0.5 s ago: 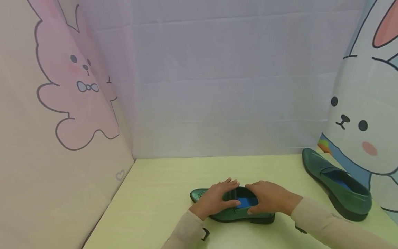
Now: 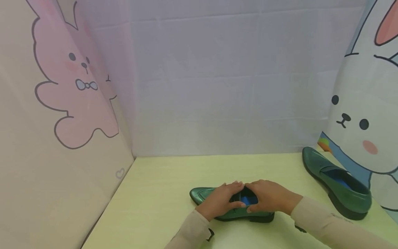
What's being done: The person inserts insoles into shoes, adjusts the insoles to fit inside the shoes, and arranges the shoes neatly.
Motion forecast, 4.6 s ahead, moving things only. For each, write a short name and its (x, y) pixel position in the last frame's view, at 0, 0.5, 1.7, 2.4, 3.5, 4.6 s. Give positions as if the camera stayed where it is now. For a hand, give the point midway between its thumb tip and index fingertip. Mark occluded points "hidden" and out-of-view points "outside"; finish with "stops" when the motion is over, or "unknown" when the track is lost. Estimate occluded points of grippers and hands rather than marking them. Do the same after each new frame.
green leather loafer: (233, 205) (233, 204) (232, 205) (232, 205) (260, 182) (296, 177)
left hand: (244, 195) (230, 197) (228, 197) (215, 188) (208, 190) (202, 191)
right hand: (245, 199) (238, 192) (234, 198) (231, 200) (259, 177) (292, 169)

